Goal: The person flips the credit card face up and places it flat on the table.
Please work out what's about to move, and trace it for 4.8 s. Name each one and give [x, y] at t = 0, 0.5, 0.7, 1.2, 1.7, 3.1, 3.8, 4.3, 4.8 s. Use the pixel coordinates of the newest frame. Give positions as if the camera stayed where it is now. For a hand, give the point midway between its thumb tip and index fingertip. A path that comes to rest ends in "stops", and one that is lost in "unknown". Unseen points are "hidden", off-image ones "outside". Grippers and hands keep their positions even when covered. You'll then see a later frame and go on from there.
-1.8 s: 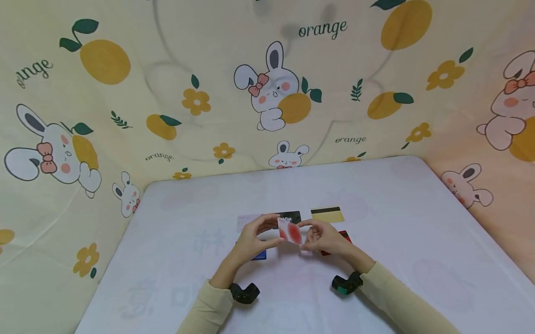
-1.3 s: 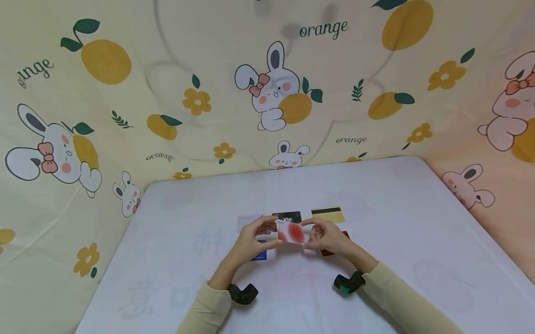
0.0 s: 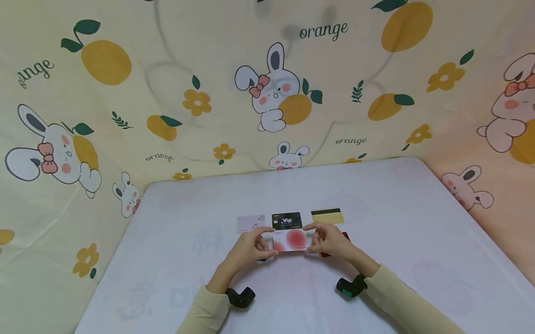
left hand: [281, 242] [282, 245] [282, 248] [283, 250] [283, 250] [291, 238] [310, 224] [317, 219] [318, 218]
right hand: [309, 241] [310, 244] [309, 246] [309, 248] [309, 248] [317, 239] [338, 222] [344, 215] [345, 213]

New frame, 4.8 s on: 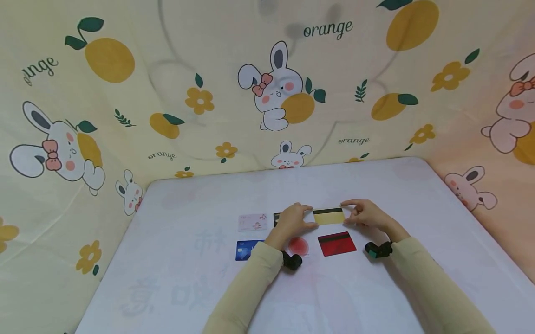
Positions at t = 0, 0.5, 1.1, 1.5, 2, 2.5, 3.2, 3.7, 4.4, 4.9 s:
left hand: [320, 217] [321, 217] [322, 219] [323, 220] [325, 219] [326, 219] [325, 220] [324, 221] [328, 215] [335, 212]

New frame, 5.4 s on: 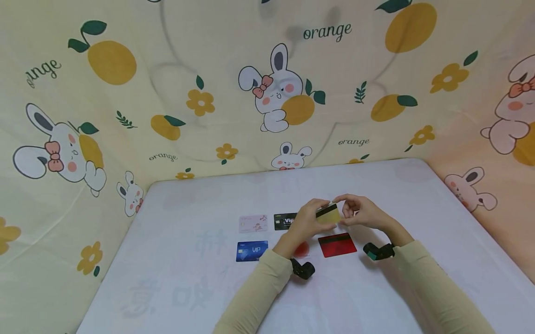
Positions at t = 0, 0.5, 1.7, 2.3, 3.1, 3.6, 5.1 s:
left hand: [338, 213] [338, 213] [334, 206] [334, 203] [333, 204] [332, 202] [327, 209]
right hand: [342, 213] [341, 213] [338, 215] [335, 217] [333, 219] [331, 219] [343, 215]

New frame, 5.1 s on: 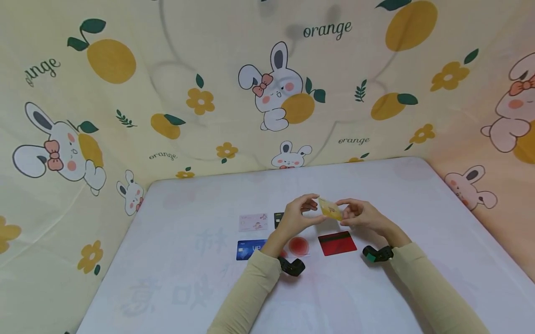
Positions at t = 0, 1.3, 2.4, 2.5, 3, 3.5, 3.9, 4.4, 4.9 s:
left hand: [327, 207] [325, 213] [321, 217] stops

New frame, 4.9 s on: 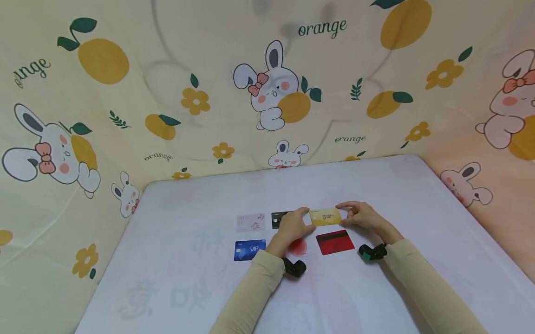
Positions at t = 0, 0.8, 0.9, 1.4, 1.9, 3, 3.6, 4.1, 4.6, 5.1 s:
left hand: [317, 218] [321, 222] [322, 224] [326, 234] [328, 245] stops
right hand: [343, 214] [346, 221] [347, 223] [350, 232] [350, 236] [352, 239] [352, 239] [353, 239] [354, 238] [353, 234]

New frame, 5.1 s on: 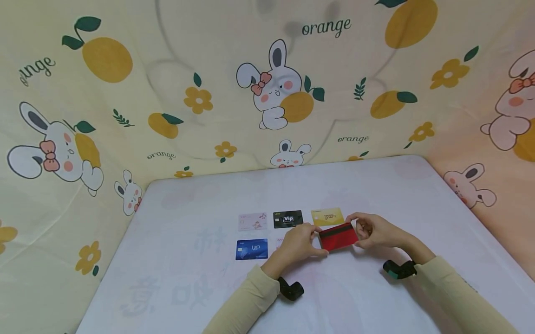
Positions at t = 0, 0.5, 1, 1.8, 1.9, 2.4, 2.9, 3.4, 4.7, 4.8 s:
red credit card: [339, 237] [337, 234] [336, 233] [334, 232] [334, 231] [332, 232] [331, 232] [329, 230] stops
left hand: [330, 243] [329, 242] [328, 241] [329, 240] [329, 239] [338, 234] [341, 231] [341, 230] [338, 223] [339, 223]
right hand: [356, 234] [354, 231] [350, 229] [348, 227] [348, 228] [346, 230] [344, 231] stops

